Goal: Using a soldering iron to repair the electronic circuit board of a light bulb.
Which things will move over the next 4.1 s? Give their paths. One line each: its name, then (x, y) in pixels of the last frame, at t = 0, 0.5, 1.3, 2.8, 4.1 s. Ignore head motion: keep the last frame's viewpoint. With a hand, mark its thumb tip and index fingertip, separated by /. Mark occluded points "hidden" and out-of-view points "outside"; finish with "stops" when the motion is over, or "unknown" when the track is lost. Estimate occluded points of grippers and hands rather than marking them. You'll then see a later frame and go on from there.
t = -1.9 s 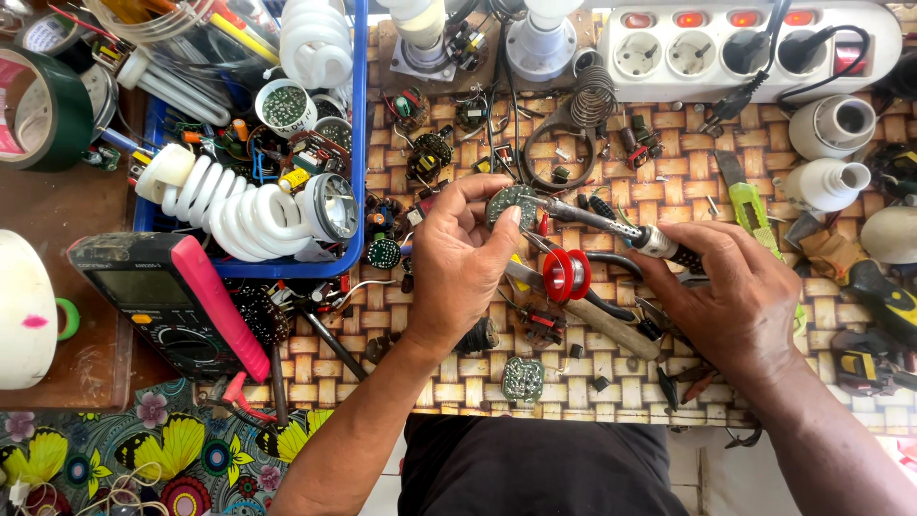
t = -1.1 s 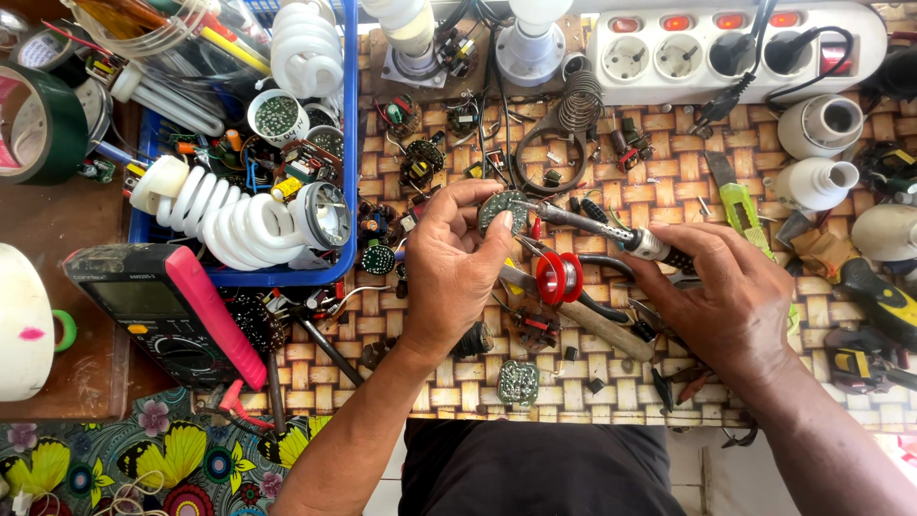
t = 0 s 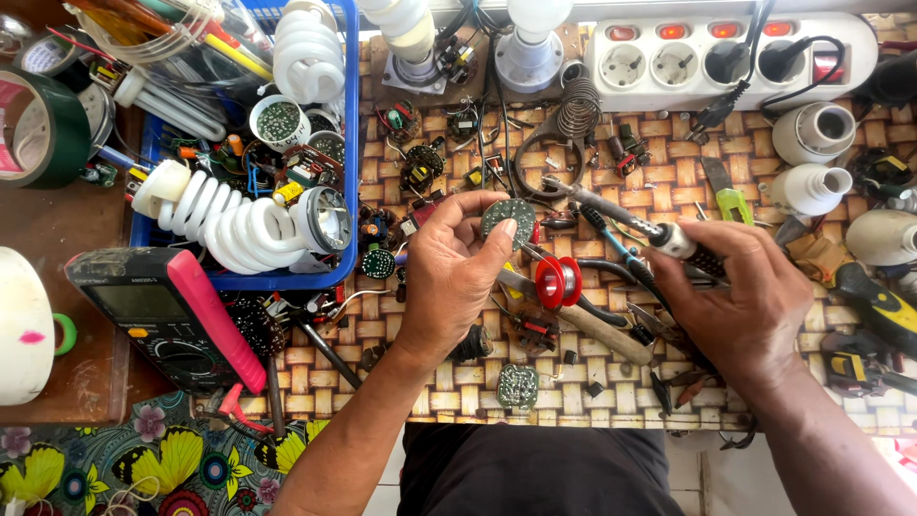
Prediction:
round green circuit board: (507, 224) (537, 230) (547, 231) (527, 235) (517, 239)
soldering iron with black handle and white collar: (669, 239) (605, 239) (601, 236) (632, 249) (667, 263)
left hand: (510, 224)/(507, 202) (539, 230)/(535, 208) (548, 232)/(546, 207) (528, 233)/(534, 211) (517, 238)/(524, 218)
right hand: (654, 247)/(691, 226) (574, 272)/(597, 246) (575, 256)/(594, 239) (625, 273)/(641, 230) (653, 274)/(684, 247)

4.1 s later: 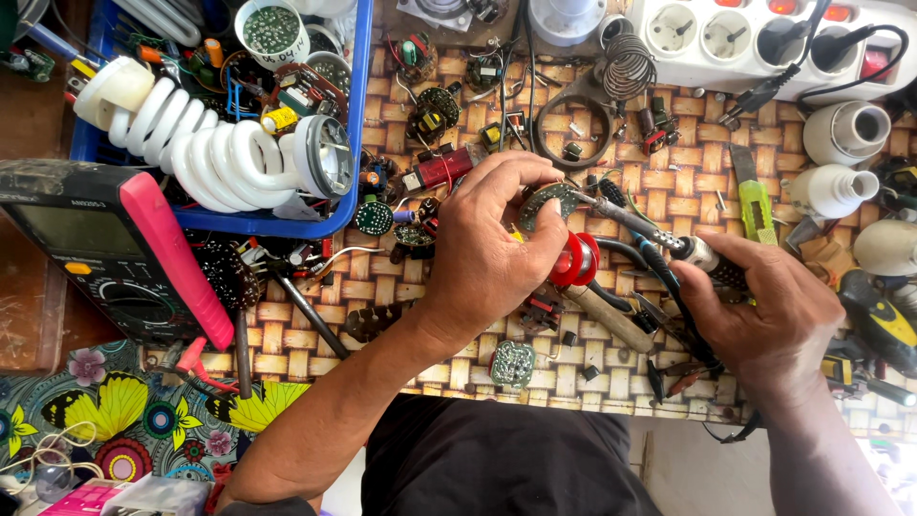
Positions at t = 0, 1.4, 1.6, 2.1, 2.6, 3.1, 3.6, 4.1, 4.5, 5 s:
soldering iron with black handle and white collar: (691, 251) (687, 250) (688, 248) (686, 248) (693, 245) (695, 242) (696, 240) (698, 242) (703, 239) (636, 211)
right hand: (673, 261)/(711, 236) (670, 261)/(708, 237) (672, 261)/(708, 235) (671, 258)/(704, 235) (671, 257)/(713, 236) (674, 253)/(717, 234) (676, 252)/(718, 233) (677, 252)/(719, 232) (683, 258)/(726, 228) (597, 234)/(622, 230)

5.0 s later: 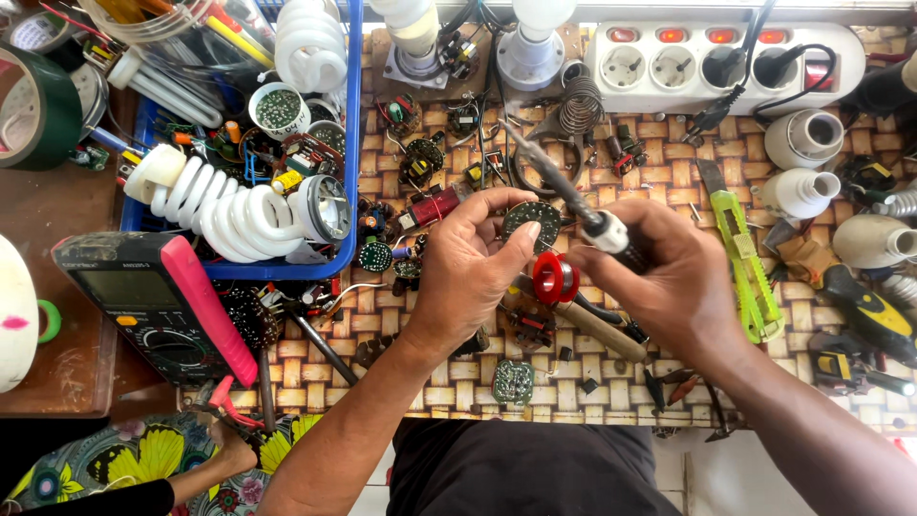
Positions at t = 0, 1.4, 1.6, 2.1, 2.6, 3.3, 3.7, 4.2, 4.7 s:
round green circuit board: (530, 226) (488, 196) (472, 191) (472, 193) (475, 194) stops
soldering iron with black handle and white collar: (602, 229) (634, 218) (620, 231) stops
left hand: (536, 227)/(538, 200) (481, 211)/(470, 174) (465, 207)/(453, 171) (466, 211)/(455, 172) (468, 212)/(457, 173) stops
right hand: (570, 253)/(592, 247) (627, 238)/(648, 204) (608, 244)/(634, 213) (600, 240)/(625, 211) stops

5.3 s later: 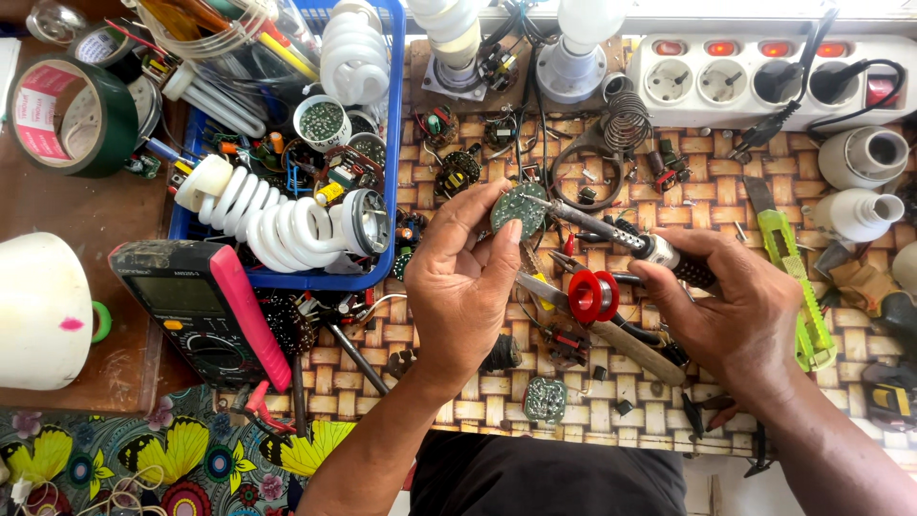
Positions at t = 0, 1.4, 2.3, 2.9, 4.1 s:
round green circuit board: (519, 211) (520, 216) (523, 216) (550, 225) (623, 259)
soldering iron with black handle and white collar: (655, 251) (654, 251) (655, 252) (674, 238) (698, 245)
left hand: (511, 231)/(499, 192) (515, 233)/(501, 193) (518, 234)/(504, 195) (542, 237)/(536, 197) (635, 309)/(610, 252)

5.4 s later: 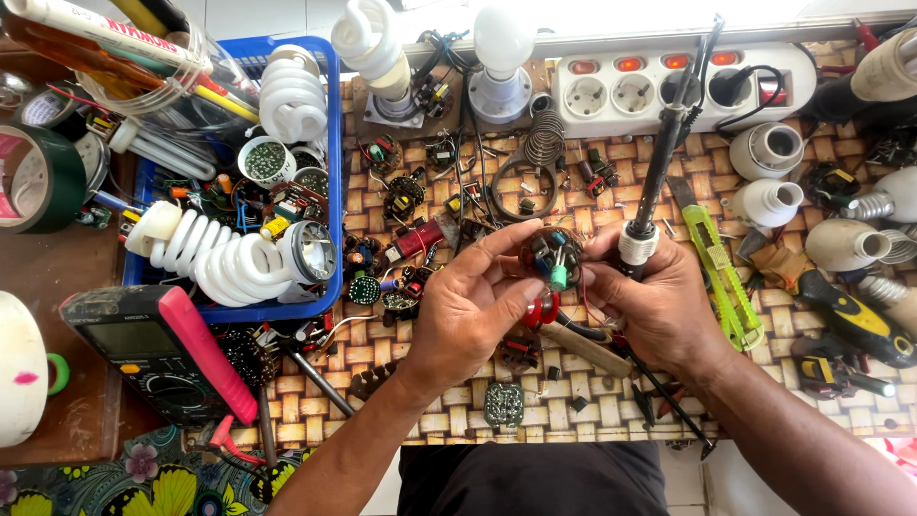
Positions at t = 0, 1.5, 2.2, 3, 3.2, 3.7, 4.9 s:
round green circuit board: (552, 257) (551, 272) (565, 276) (555, 274) (548, 279) (549, 278) (450, 239)
soldering iron with black handle and white collar: (638, 241) (614, 248) (614, 251) (605, 254) (599, 261) (592, 267) (587, 287)
left hand: (537, 290)/(535, 227) (526, 279)/(540, 237) (529, 283)/(532, 260) (538, 295)/(532, 272) (531, 288)/(528, 271) (529, 282)/(526, 271) (432, 252)/(419, 227)
right hand: (582, 273)/(590, 256) (580, 290)/(564, 241) (580, 312)/(572, 245) (560, 311)/(556, 239) (554, 308)/(549, 241) (548, 320)/(560, 246) (579, 299)/(583, 262)

